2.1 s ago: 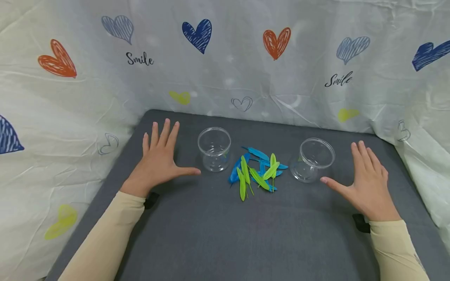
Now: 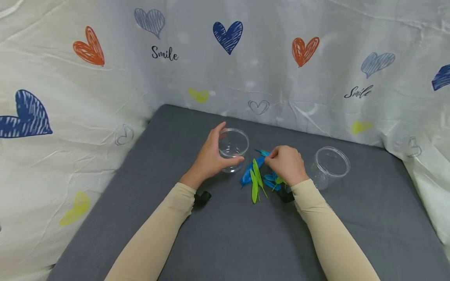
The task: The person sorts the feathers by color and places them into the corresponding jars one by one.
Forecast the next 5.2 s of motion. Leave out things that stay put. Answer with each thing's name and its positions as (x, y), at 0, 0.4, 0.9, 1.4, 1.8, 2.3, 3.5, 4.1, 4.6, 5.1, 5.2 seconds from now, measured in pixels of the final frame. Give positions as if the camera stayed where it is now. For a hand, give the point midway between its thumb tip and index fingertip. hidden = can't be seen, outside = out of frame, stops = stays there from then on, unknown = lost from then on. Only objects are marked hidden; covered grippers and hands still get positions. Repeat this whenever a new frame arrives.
green feather: (278, 180) (264, 140) (238, 137) (231, 143) (227, 155) stops
green feather: (257, 173) (257, 173) (257, 173) (257, 173) (257, 173) (257, 173) (257, 173) (259, 170) (267, 155) (254, 141) (249, 141)
right hand: (255, 162) (249, 139) (217, 121) (211, 132) (217, 139) (243, 159) (255, 196) (262, 192) (269, 175) (264, 152) (259, 149)

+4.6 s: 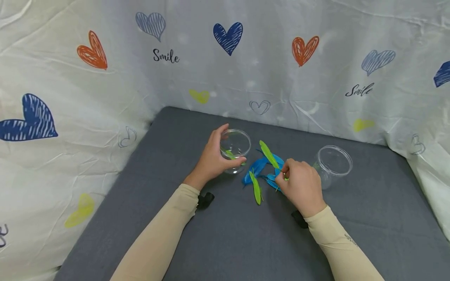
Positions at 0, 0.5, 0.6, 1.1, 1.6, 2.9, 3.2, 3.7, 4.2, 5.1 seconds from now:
green feather: (269, 155) (255, 140) (251, 141) (235, 144) (234, 149) stops
green feather: (257, 191) (257, 191) (257, 191) (257, 191) (257, 191) (256, 192) (256, 191) (258, 189) (256, 184) (247, 136)
right hand: (271, 174) (265, 151) (261, 149) (243, 143) (234, 142) (241, 172) (241, 171) (241, 171) (239, 167) (231, 112)

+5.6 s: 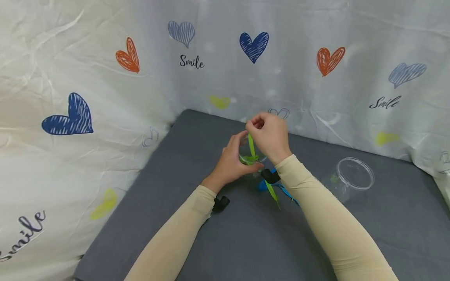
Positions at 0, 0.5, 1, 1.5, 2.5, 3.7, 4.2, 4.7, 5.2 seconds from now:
green feather: (252, 146) (249, 155) (249, 161) (249, 161) (249, 161) (249, 161) hidden hidden hidden
green feather: (271, 191) (271, 191) (271, 191) (271, 191) (274, 194) (258, 148) (252, 156) stops
right hand: (236, 125) (237, 138) (262, 154) (270, 195) (271, 206) (263, 152) (255, 155) (250, 153) (274, 167)

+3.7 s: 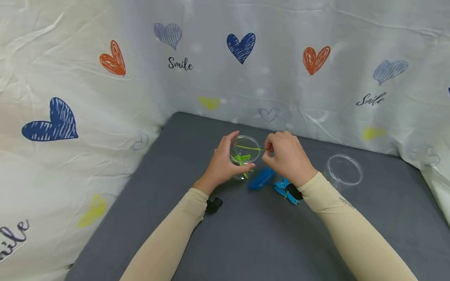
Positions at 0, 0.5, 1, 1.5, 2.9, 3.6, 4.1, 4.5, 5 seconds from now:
green feather: (247, 148) (243, 156) (242, 157) (244, 158) (244, 158) (244, 158) (244, 158) hidden hidden
green feather: (296, 182) (296, 182) (296, 182) (296, 182) (299, 175) (294, 165) (263, 148) (245, 144) (242, 151)
right hand: (254, 152) (245, 155) (240, 153) (265, 166) (271, 195) (266, 163) (247, 140) (233, 135) (230, 140)

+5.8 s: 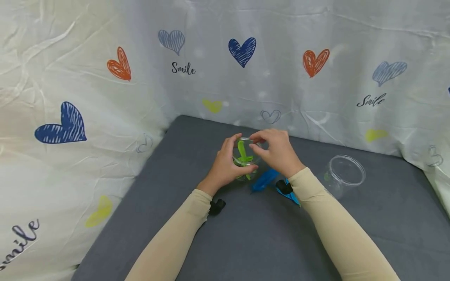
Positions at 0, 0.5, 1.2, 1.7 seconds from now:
right hand: (236, 142) (220, 137) (231, 134) (244, 141)

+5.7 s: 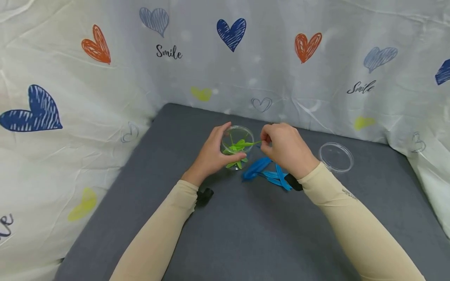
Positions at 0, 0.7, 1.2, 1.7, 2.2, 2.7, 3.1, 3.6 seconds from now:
right hand: (250, 143) (237, 139) unknown

